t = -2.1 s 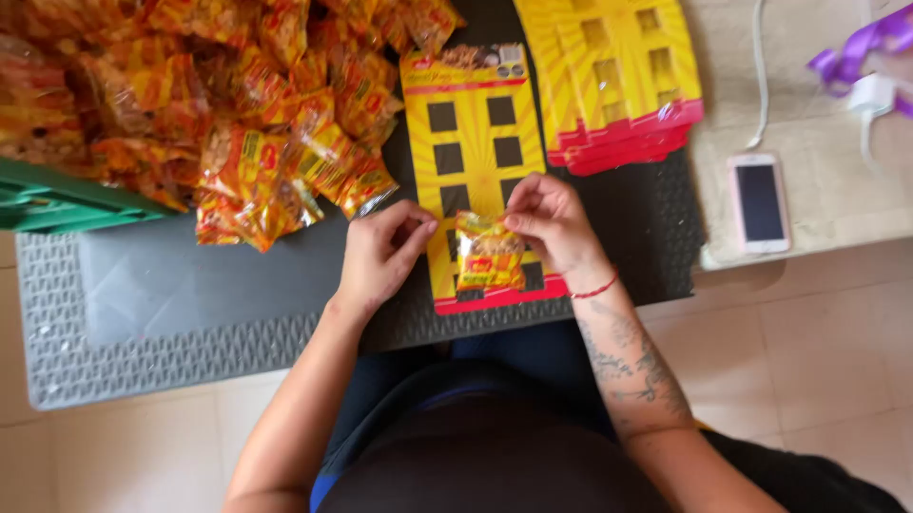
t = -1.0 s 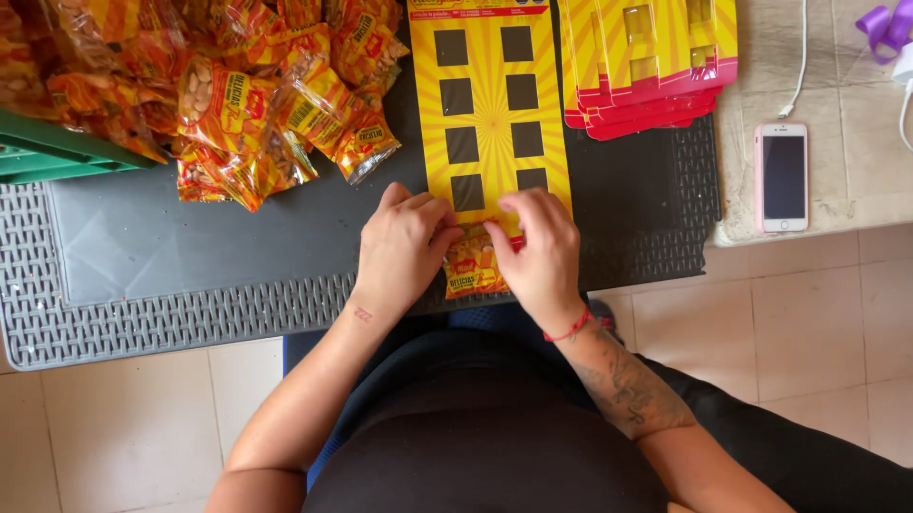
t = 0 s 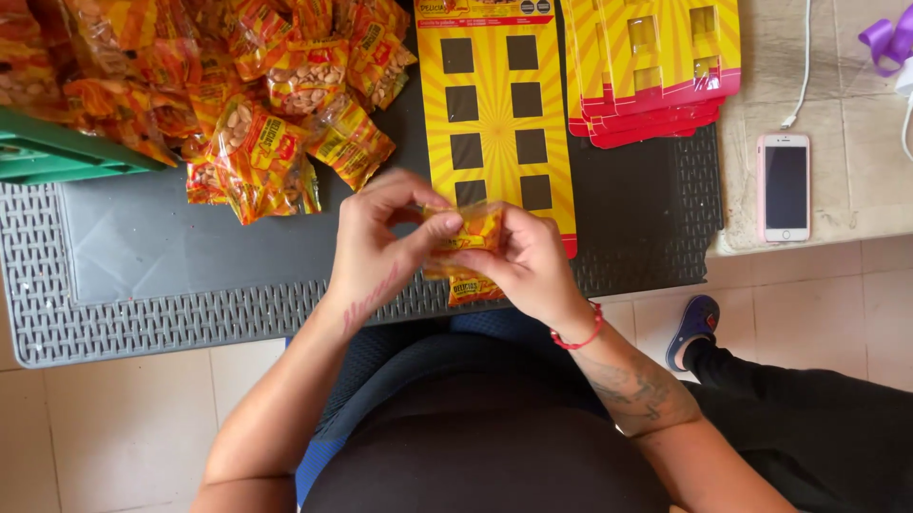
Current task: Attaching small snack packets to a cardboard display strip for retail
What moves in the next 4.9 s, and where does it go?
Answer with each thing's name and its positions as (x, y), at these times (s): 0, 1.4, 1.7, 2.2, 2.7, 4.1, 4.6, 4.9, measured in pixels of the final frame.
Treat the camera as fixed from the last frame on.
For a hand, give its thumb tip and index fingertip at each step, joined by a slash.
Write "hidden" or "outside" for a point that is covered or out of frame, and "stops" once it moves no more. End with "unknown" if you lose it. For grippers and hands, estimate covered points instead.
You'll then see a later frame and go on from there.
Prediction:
orange peanut packet: hidden (436, 164) (458, 197) (468, 161) (462, 168) stops
orange peanut packet: hidden hidden hidden (333, 115) (401, 126) hidden (456, 113) (456, 113)
orange peanut packet: hidden hidden hidden hidden hidden (407, 80) (443, 141) (490, 105)
left hand: (463, 218)/(449, 206) (433, 183)/(415, 166) (444, 178)/(439, 181) (449, 133)/(437, 120) (427, 148)/(424, 132) (411, 94)/(402, 42) (419, 105)/(422, 111) (474, 142)/(431, 101)
right hand: (454, 250)/(456, 226) (443, 184)/(455, 171) (475, 191)/(474, 167) (492, 120)/(493, 103) (418, 146)/(414, 138) (406, 99)/(406, 73) (449, 169)/(458, 115) (498, 106)/(504, 92)

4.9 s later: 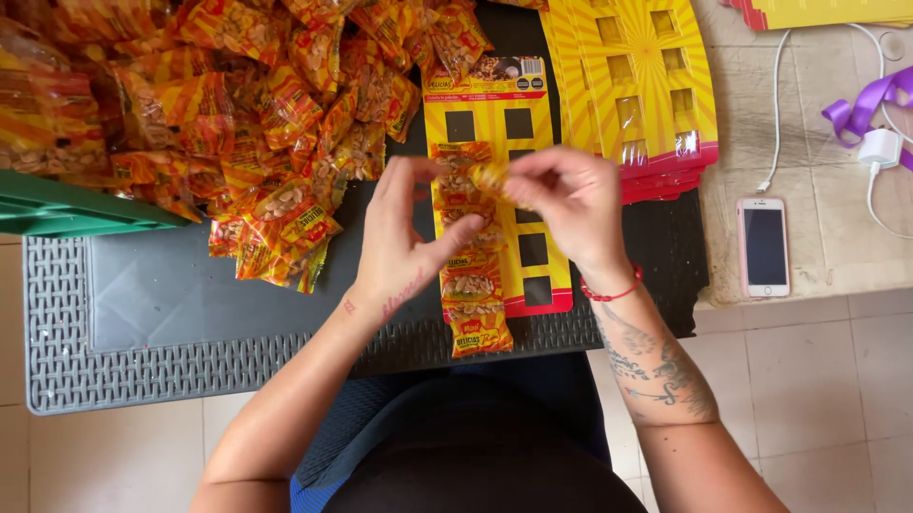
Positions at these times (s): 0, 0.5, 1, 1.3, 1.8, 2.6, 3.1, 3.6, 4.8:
orange peanut packet: (492, 180) (460, 120) (450, 115) (455, 125) (463, 145) stops
orange peanut packet: hidden hidden outside (518, 121) (564, 353) (562, 318) (570, 319) stops
orange peanut packet: hidden hidden hidden hidden hidden (323, 125) (438, 230) (457, 265) (531, 261)
left hand: (478, 216)/(440, 178) (435, 102)/(426, 111) outside (492, 132)/(481, 136) (564, 385)/(553, 294) (357, 144)/(326, 117) (473, 289)/(468, 300) (448, 296)/(413, 230) (526, 219)/(539, 209)
right hand: (500, 182)/(505, 170) (478, 99)/(490, 85) (449, 109)/(450, 96) (507, 147)/(520, 112) (567, 334)/(569, 330) (551, 294)/(553, 281) (471, 246)/(467, 221) (455, 264)/(463, 255) (553, 231)/(556, 210)

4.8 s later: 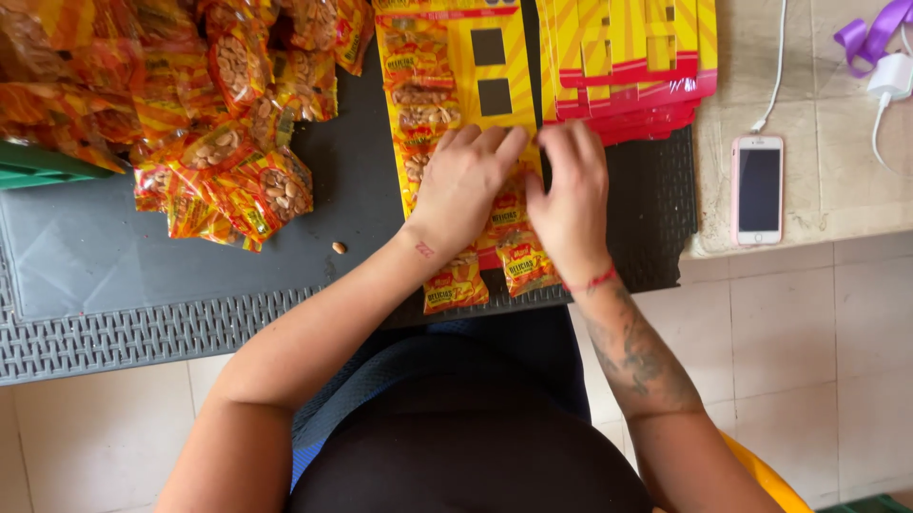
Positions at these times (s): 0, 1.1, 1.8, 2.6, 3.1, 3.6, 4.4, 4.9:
orange peanut packet: hidden (479, 209) (511, 151) hidden hidden hidden (493, 167) (493, 167)
orange peanut packet: hidden hidden (344, 16) (463, 168) (514, 175) (497, 107) (488, 112) (479, 115)
orange peanut packet: hidden hidden hidden hidden hidden outside (470, 112) (498, 61)
left hand: (504, 158)/(517, 145) (464, 207)/(461, 203) (410, 92)/(406, 29) (456, 221)/(390, 120) (493, 148)/(507, 121) (408, 30)/outside (479, 156)/(453, 136) (431, 150)/(428, 159)
right hand: (534, 172)/(537, 146) (484, 191)/(482, 183) (497, 155)/(507, 144) (482, 160)/(483, 119) (530, 136)/(539, 115) (480, 100)/(477, 98) (477, 101)/(478, 114) (487, 16)/(483, 36)

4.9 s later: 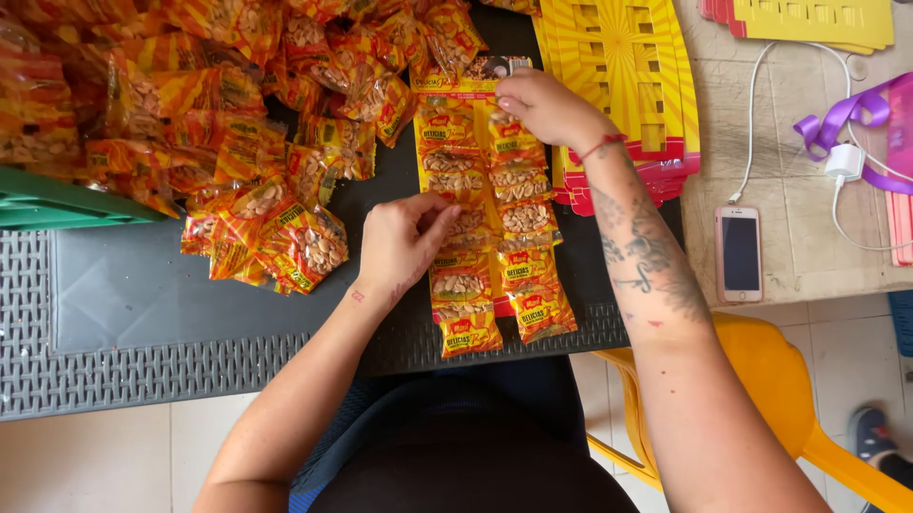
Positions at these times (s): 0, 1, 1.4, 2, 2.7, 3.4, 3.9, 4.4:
yellow cardboard display strip: (485, 192) (486, 192) (476, 191) (583, 229) (818, 198) (776, 203) stops
orange peanut packet: (466, 326) (466, 326) (466, 326) (504, 366) (787, 320) (766, 313) stops
orange peanut packet: (461, 284) (461, 284) (461, 284) (511, 315) (778, 283) hidden hidden hidden
orange peanut packet: (464, 232) (464, 232) (464, 232) (532, 253) (778, 245) (763, 240) stops
orange peanut packet: (454, 178) (454, 178) (454, 178) (543, 202) (777, 200) (758, 203) stops
orange peanut packet: (447, 128) (447, 128) (447, 128) (550, 155) (772, 155) (753, 154) stops
orange peanut packet: (542, 311) (542, 311) (542, 311) (591, 402) (869, 313) (815, 308) stops
orange peanut packet: (528, 266) (528, 266) (528, 266) (593, 351) (861, 274) (810, 271) stops
orange peanut packet: (526, 222) (526, 222) (526, 222) (622, 290) (858, 237) (808, 234) stops
orange peanut packet: (519, 182) (519, 182) (519, 182) (641, 239) (855, 201) (803, 200) stops
orange peanut packet: (514, 138) (492, 127) (492, 127) (648, 188) (846, 151) (797, 151) stops
left hand: (457, 210)/(452, 217) (450, 211)/(426, 156) (436, 200)/(414, 155) (467, 232)/(451, 182) (474, 224)/(476, 209) (582, 220)/(604, 200) (583, 225)/(599, 192) (581, 232)/(595, 198)
right hand: (504, 101)/(499, 116) (477, 52)/(522, 44) (472, 54)/(514, 77) (610, 315)/(658, 252) (860, 238)/(891, 193) (604, 157)/(616, 96) outside outside

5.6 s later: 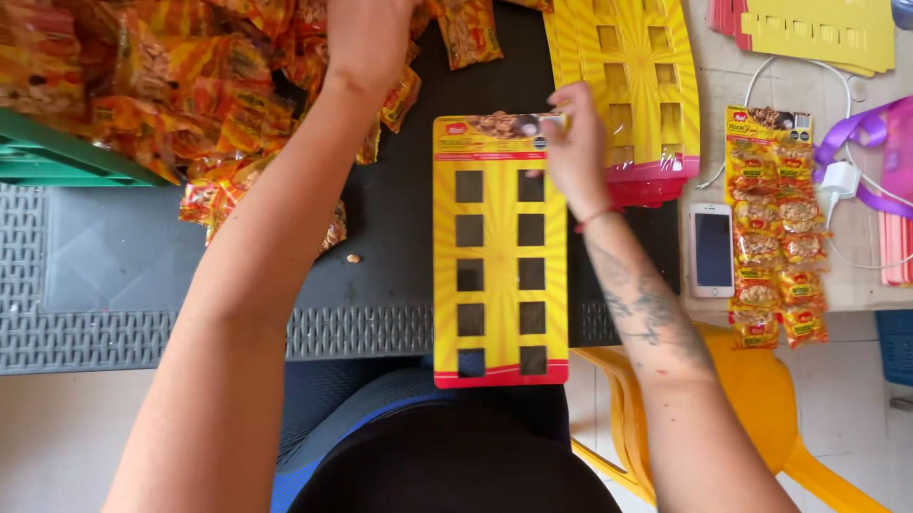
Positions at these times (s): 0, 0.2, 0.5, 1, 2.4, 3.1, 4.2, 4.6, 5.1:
yellow cardboard display strip: (499, 251) (476, 225) stops
orange peanut packet: hidden hidden (463, 169) (431, 353) stops
orange peanut packet: hidden hidden hidden hidden (400, 275) (445, 354) (435, 305) stops
orange peanut packet: (301, 213) (301, 213) (301, 213) (301, 213) (301, 213) (301, 213) (440, 268) (444, 293) (431, 266)
right hand: (550, 121)/(555, 101) (523, 100)/(533, 78) (471, 193)/(472, 181) (451, 345)/(463, 330) (418, 313)/(421, 278) (462, 342)/(462, 329) (433, 278)/(434, 249) (464, 278)/(467, 260) (428, 253)/(430, 234)

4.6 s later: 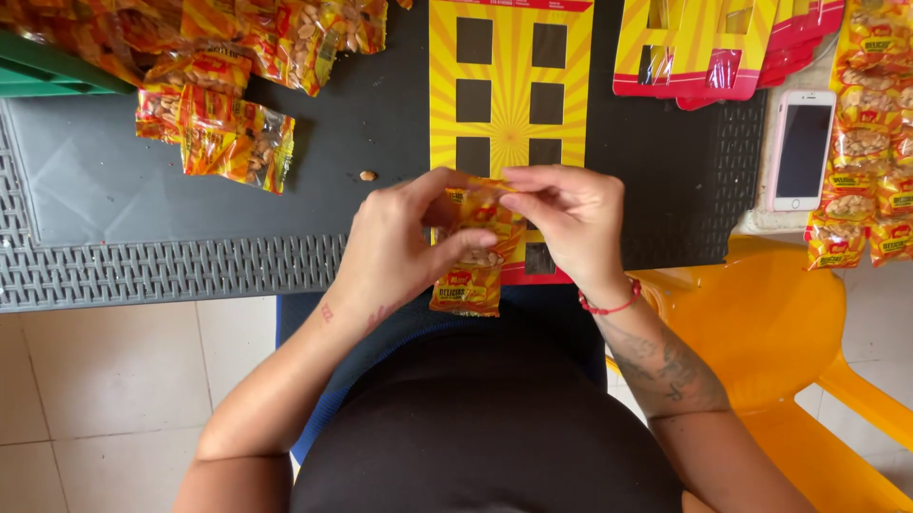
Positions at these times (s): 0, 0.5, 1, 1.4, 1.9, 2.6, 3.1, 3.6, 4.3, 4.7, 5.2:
orange peanut packet: (478, 217) (461, 183) (464, 183) (467, 183) stops
orange peanut packet: (300, 50) (317, 43) (448, 110) (491, 149) (469, 158) (457, 111) hidden hidden hidden (460, 104) (460, 104)
orange peanut packet: hidden hidden (345, 2) (345, 2) (345, 2) outside (419, 89) (491, 99) (471, 123) (461, 36) (443, 19)
left hand: (493, 233)/(470, 192) (437, 113)/(418, 77) (413, 155)/(452, 163) (466, 194)/(430, 143) (466, 118)/(485, 67) (419, 49)/(401, 2) (387, 37)/(383, 72) (456, 155)/(447, 154) (458, 68)/(461, 73) outside outside
right hand: (500, 196)/(503, 174) (455, 167)/(456, 142) (485, 137)/(462, 102) (503, 175)/(529, 145) (509, 122)/(530, 81) (477, 81)/(477, 55) (435, 82)/(454, 24) (523, 63)/(538, 49) (495, 73)/(521, 20) outside (411, 41)/outside

